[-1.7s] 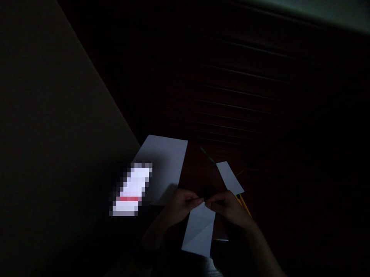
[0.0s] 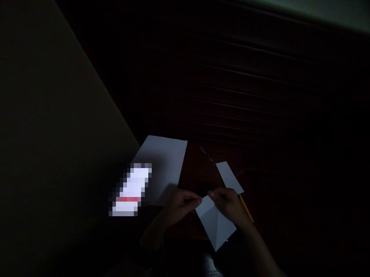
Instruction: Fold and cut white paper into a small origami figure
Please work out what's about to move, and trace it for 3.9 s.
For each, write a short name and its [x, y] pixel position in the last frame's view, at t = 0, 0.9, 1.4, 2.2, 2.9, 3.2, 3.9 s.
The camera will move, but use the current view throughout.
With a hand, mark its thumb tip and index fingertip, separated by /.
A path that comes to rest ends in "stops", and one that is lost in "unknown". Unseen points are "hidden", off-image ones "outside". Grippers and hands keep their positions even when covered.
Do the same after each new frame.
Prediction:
folded white paper: [216, 222] [209, 206] [200, 199] [200, 197] [198, 188] [198, 196] [202, 197]
left hand: [201, 200]/[204, 202] [203, 195]/[204, 197] [195, 188]/[196, 192] [195, 190]/[195, 192] [193, 188]/[194, 190] [192, 188]/[192, 191] [199, 197]/[201, 191]
right hand: [212, 192]/[213, 202] [216, 187]/[214, 191] [214, 190]/[211, 181] [205, 214]/[199, 207] [210, 200]/[206, 203] [208, 214]/[204, 208] [209, 194]/[209, 202]

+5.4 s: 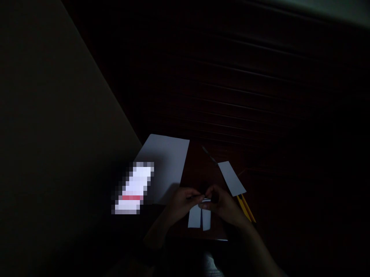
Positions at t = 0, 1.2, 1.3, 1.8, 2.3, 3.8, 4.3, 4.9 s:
folded white paper: [200, 215] [197, 201] [197, 201] [200, 204] [201, 208] [199, 203] [199, 205] [198, 200]
left hand: [203, 197]/[205, 199] [200, 190]/[200, 185] [200, 191]/[200, 186] [203, 195]/[203, 190] [205, 197]/[206, 197] [202, 193]/[201, 188] [202, 193]/[203, 190] [199, 188]/[199, 188]
right hand: [204, 205]/[207, 196] [206, 195]/[206, 187] [207, 193]/[206, 188] [210, 192]/[207, 190] [211, 197]/[210, 193] [209, 193]/[207, 194] [211, 191]/[209, 192] [204, 197]/[205, 198]

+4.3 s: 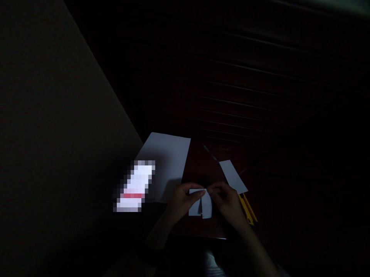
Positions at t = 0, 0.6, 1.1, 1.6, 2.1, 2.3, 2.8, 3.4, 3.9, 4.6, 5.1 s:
right hand: [212, 189]/[211, 190] [206, 195]/[207, 197] [210, 191]/[206, 191] [212, 189]/[209, 190] [211, 189]/[210, 194] [211, 189]/[209, 194] [208, 195]/[207, 203] [208, 198]/[208, 206] [206, 200]/[208, 205] [208, 197]/[207, 201] [211, 196]/[207, 199]

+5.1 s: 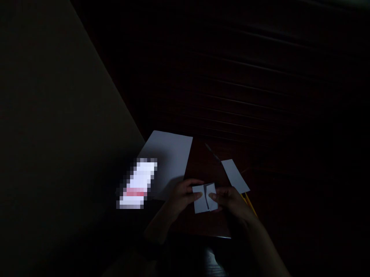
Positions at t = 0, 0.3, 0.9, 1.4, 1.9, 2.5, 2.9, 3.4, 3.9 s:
folded white paper: [205, 198] [205, 198] [202, 199] [202, 199] [200, 197] [200, 198] [200, 196] [199, 199] [201, 206]
left hand: [202, 194]/[203, 183] [203, 194]/[203, 184] [204, 189]/[203, 190] [204, 189]/[203, 190] [202, 186]/[202, 186] [202, 186]/[202, 185] [202, 185]/[204, 181] [204, 188]/[204, 186] [206, 192]/[206, 191]
right hand: [213, 195]/[209, 198] [212, 195]/[210, 199] [209, 196]/[216, 204] [209, 197]/[214, 204] [208, 193]/[209, 201] [208, 193]/[214, 204] [207, 192]/[213, 202] [208, 193]/[210, 199] [211, 192]/[210, 199]

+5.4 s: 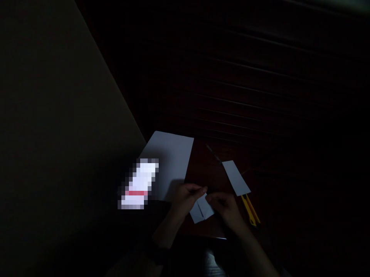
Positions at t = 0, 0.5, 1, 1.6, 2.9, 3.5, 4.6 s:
folded white paper: [201, 209] [194, 198] [216, 203] [218, 215] [214, 185] stops
left hand: [207, 188]/[206, 191] [195, 179]/[194, 183] [210, 192]/[211, 192] [214, 201]/[215, 202] [207, 186]/[208, 185] [207, 184]/[206, 183] [205, 194]/[208, 184]
right hand: [210, 196]/[206, 201] [216, 204]/[211, 210] [221, 189]/[219, 193] [220, 194]/[219, 200] [222, 189]/[222, 179] [222, 190]/[222, 177] [226, 184]/[223, 182]

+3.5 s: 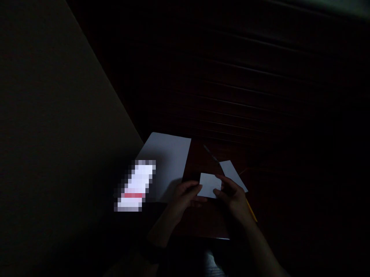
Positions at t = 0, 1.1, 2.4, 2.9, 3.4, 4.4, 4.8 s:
folded white paper: [209, 185] [211, 187] [208, 190] [210, 203] [213, 204] [212, 210] [212, 209]
left hand: [203, 184]/[203, 184] [202, 195]/[205, 184] [197, 182]/[196, 182] [201, 187]/[204, 187] [200, 189]/[200, 190] [205, 197]/[206, 196] [202, 190]/[203, 188]
right hand: [218, 190]/[218, 177] [222, 184]/[219, 182] [216, 190]/[215, 183] [214, 197]/[212, 196] [217, 198]/[214, 192] [215, 200]/[211, 200] [215, 199]/[210, 195]

